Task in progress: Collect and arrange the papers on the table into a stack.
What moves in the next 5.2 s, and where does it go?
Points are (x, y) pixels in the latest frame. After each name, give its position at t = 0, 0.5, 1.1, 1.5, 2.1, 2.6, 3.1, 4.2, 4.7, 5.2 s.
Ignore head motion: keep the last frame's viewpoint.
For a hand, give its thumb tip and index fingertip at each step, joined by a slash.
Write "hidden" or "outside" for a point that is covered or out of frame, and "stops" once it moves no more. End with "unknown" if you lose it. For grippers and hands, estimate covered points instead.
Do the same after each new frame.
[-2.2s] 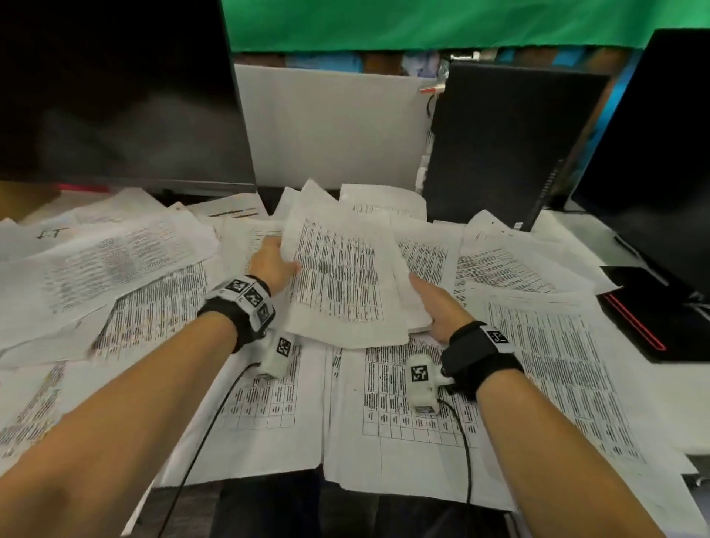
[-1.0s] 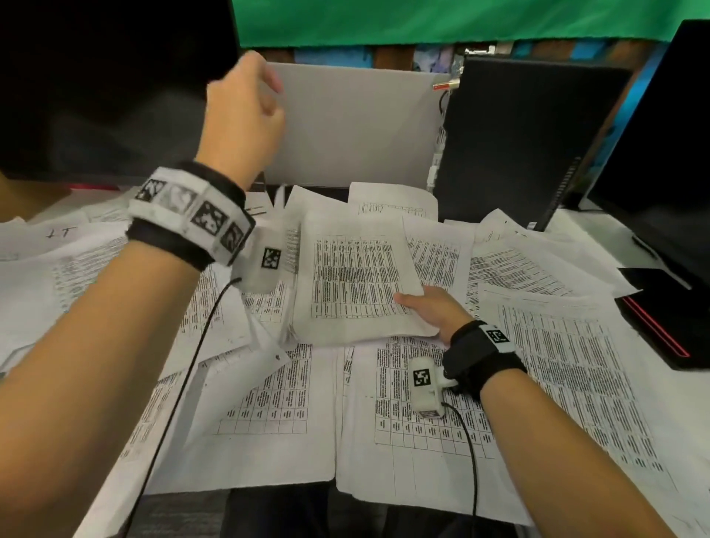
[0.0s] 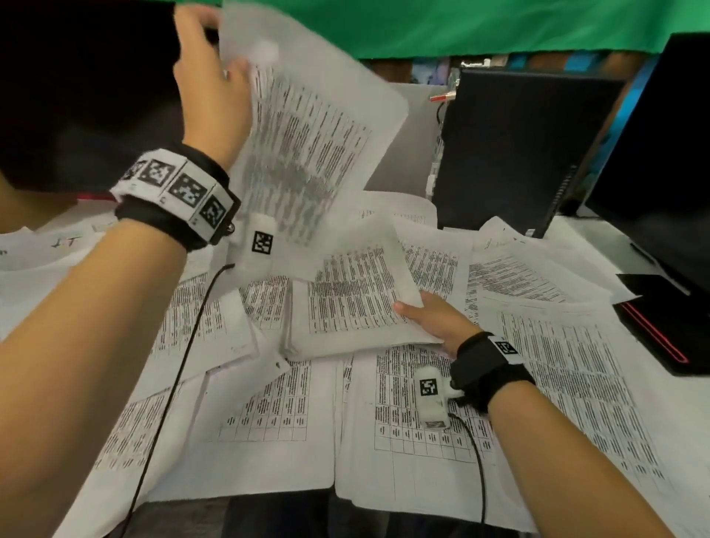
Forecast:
stack of printed papers: (353, 291) (390, 320) (348, 298) (366, 297) (368, 313) (371, 314) (373, 313) (377, 295) (395, 208) (405, 228)
printed table sheet: (305, 150) (321, 278) hidden hidden hidden hidden hidden hidden hidden hidden
printed sheet with corner mark: (435, 266) (435, 266) (435, 266) (440, 273) (490, 130) (371, 303) (375, 306) hidden hidden hidden
printed table sheet: (571, 383) (571, 383) (571, 383) (571, 383) (571, 383) (571, 383) (574, 355) (377, 280) hidden hidden
left hand: (235, 56)/(223, 27) (258, 212)/(255, 213) (302, 267)/(285, 277) (325, 302)/(327, 303) (335, 305)/(314, 306) (321, 283)/(316, 310) (325, 302)/(305, 291) (320, 311)/(318, 288) (311, 108)/(301, 102) (369, 109)/(336, 71)
right hand: (394, 305)/(395, 299) (411, 278)/(396, 302) (392, 296)/(391, 296) (450, 280)/(470, 281) (544, 190)/(536, 196) (418, 323)/(418, 323) (480, 362)/(497, 352) (428, 258)/(439, 261) (454, 158)/(445, 140) (475, 148)/(472, 133)

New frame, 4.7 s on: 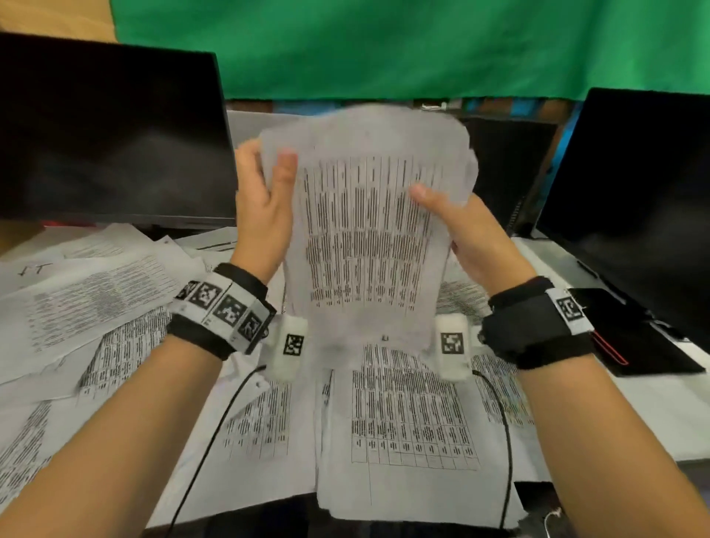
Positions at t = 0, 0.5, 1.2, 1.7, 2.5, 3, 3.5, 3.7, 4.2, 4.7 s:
stack of printed papers: (366, 233) (375, 251) (367, 256) (369, 253) (361, 304) (356, 332) (347, 332) (345, 328) (352, 344) (337, 319)
printed table sheet: (460, 294) (460, 294) (460, 294) (460, 294) (460, 294) (460, 294) (460, 294) (500, 312) (320, 343) hidden
printed table sheet: (410, 422) (410, 422) (410, 422) (410, 422) (410, 422) (410, 422) (410, 422) (410, 422) (410, 422) (410, 467)
left hand: (290, 149)/(281, 143) (341, 150)/(312, 117) (332, 259)/(332, 241) (292, 226)/(293, 220) (311, 304)/(303, 303) (319, 337)/(314, 332) (308, 343)/(293, 305) (311, 345)/(302, 324) (291, 325)/(296, 327) (302, 335)/(295, 331)
right hand: (415, 190)/(407, 174) (432, 182)/(429, 169) (403, 191)/(382, 116) (408, 234)/(410, 230) (403, 294)/(403, 305) (414, 361)/(428, 324) (410, 355)/(414, 332) (427, 309)/(434, 311) (390, 341)/(363, 345) (346, 465)/(346, 397)

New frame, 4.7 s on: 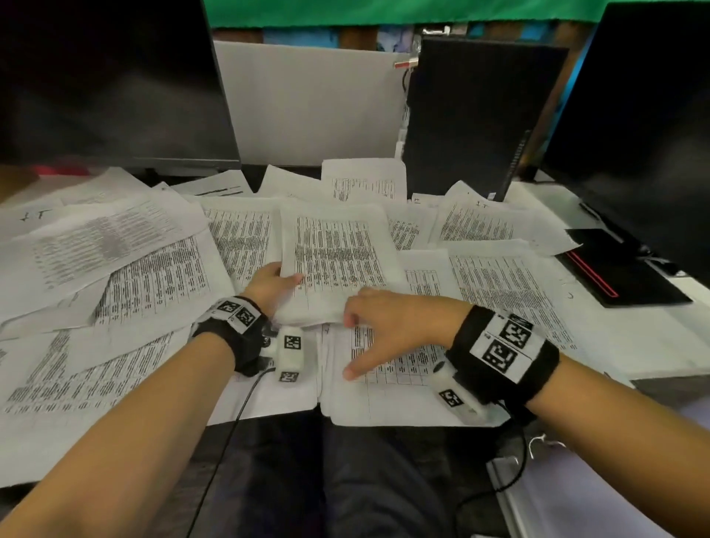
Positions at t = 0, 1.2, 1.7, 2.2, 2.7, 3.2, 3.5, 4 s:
stack of printed papers: (336, 257) (351, 270) (344, 255) (355, 262) (337, 267) (341, 279) (356, 236) (363, 165)
printed table sheet: (399, 361) (356, 254) hidden hidden hidden hidden hidden hidden
printed sheet marked H.R: (510, 294) (510, 294) (490, 298) (493, 288) (393, 224) (332, 265) (344, 229) (357, 141)
left hand: (302, 272)/(295, 269) (297, 242)/(296, 253) (305, 272)/(299, 263) (313, 279)/(306, 261) (318, 276)/(301, 262) (311, 276)/(307, 268) (307, 240)/(310, 231) (284, 105)/(281, 90)
right hand: (345, 376)/(344, 324) (346, 297)/(312, 289) (448, 307)/(466, 292) (436, 294)/(442, 291) (374, 181)/(366, 161) (338, 226)/(354, 224) (392, 221)/(397, 235) (422, 121)/(420, 113)

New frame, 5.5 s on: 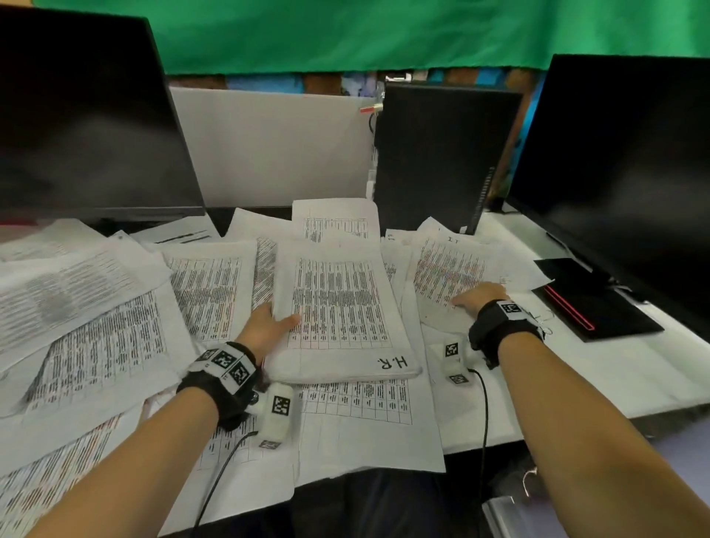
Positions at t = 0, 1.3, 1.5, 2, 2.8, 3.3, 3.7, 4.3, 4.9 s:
stack of printed papers: (338, 307) (332, 311) (331, 306) (326, 297) (336, 315) (333, 309) (315, 286) (310, 277) (323, 323)
printed sheet marked I.T: (447, 272) (333, 306) (332, 302) (325, 291) (337, 311) hidden hidden hidden hidden
printed table sheet: (366, 413) (366, 413) (366, 413) (366, 413) (375, 206) (331, 297) hidden hidden hidden
loose bunch of printed sheets: (336, 222) (336, 222) (336, 222) (336, 222) (336, 222) (336, 222) (346, 226) (375, 215) (400, 244)
left hand: (303, 315)/(295, 316) (293, 294)/(298, 311) (297, 323)/(294, 319) (285, 315)/(281, 312) (295, 312)/(292, 319) (305, 314)/(302, 316) (288, 304)/(268, 313) (277, 296)/(271, 305) (281, 302)/(271, 290)
right hand: (445, 301)/(481, 294) (356, 333)/(372, 320) (360, 318)/(372, 322) (384, 327)/(392, 328) (404, 246)/(404, 247) (369, 308)/(370, 292) (379, 286)/(384, 287) (415, 262)/(416, 261) (443, 260)/(439, 260)

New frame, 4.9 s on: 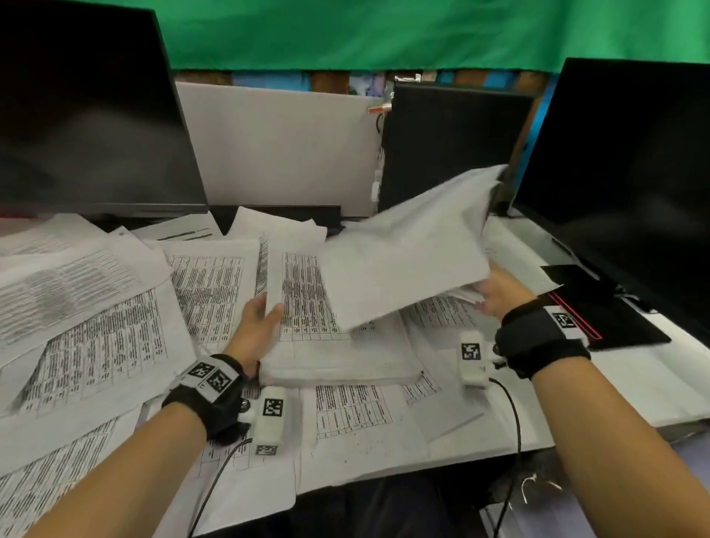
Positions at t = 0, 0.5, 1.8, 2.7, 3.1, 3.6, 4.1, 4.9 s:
stack of printed papers: (327, 327) (332, 365) (372, 367) stops
loose bunch of printed sheets: (410, 250) (353, 293) (371, 258) (401, 276) (408, 276) (402, 269) (400, 264) (392, 251)
left hand: (285, 304)/(274, 291) (284, 308)/(274, 292) (293, 273)/(297, 270) (307, 307)/(293, 309) (331, 312)/(322, 319) (291, 307)/(284, 303) (287, 305)/(285, 303) (278, 296)/(275, 296)
right hand: (451, 265)/(447, 265) (396, 321)/(388, 325) (427, 308)/(415, 308) (439, 308)/(430, 305) (444, 313)/(427, 306) (445, 307)/(431, 303) (452, 297)/(442, 287) (440, 283)/(434, 270)

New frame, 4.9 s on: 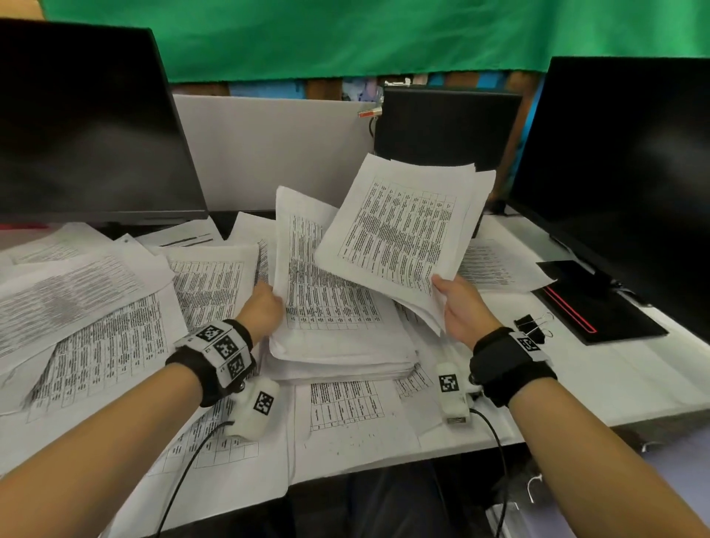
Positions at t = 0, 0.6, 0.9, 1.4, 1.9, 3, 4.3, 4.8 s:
stack of printed papers: (342, 355) (342, 355) (342, 355) (342, 355) (342, 355) (349, 266) (336, 314) (337, 332)
loose bunch of printed sheets: (383, 250) (378, 232) (338, 174) (334, 219) (332, 289) hidden hidden hidden
printed sheet with handwritten label: (497, 264) (497, 264) (497, 264) (497, 264) (497, 264) (497, 264) (460, 264) (331, 257)
left hand: (274, 296)/(272, 296) (293, 237)/(299, 251) (289, 168)/(256, 136) (302, 204)/(298, 192) (291, 285)/(276, 273) (301, 260)/(298, 245) (303, 315)/(295, 315) (281, 314)/(287, 319)
right hand: (432, 280)/(426, 268) (419, 270)/(410, 255) (386, 223)/(388, 200) (362, 223)/(366, 197) (359, 299)/(362, 286) (387, 256)/(385, 231) (427, 287)/(442, 279) (381, 303)/(375, 306)

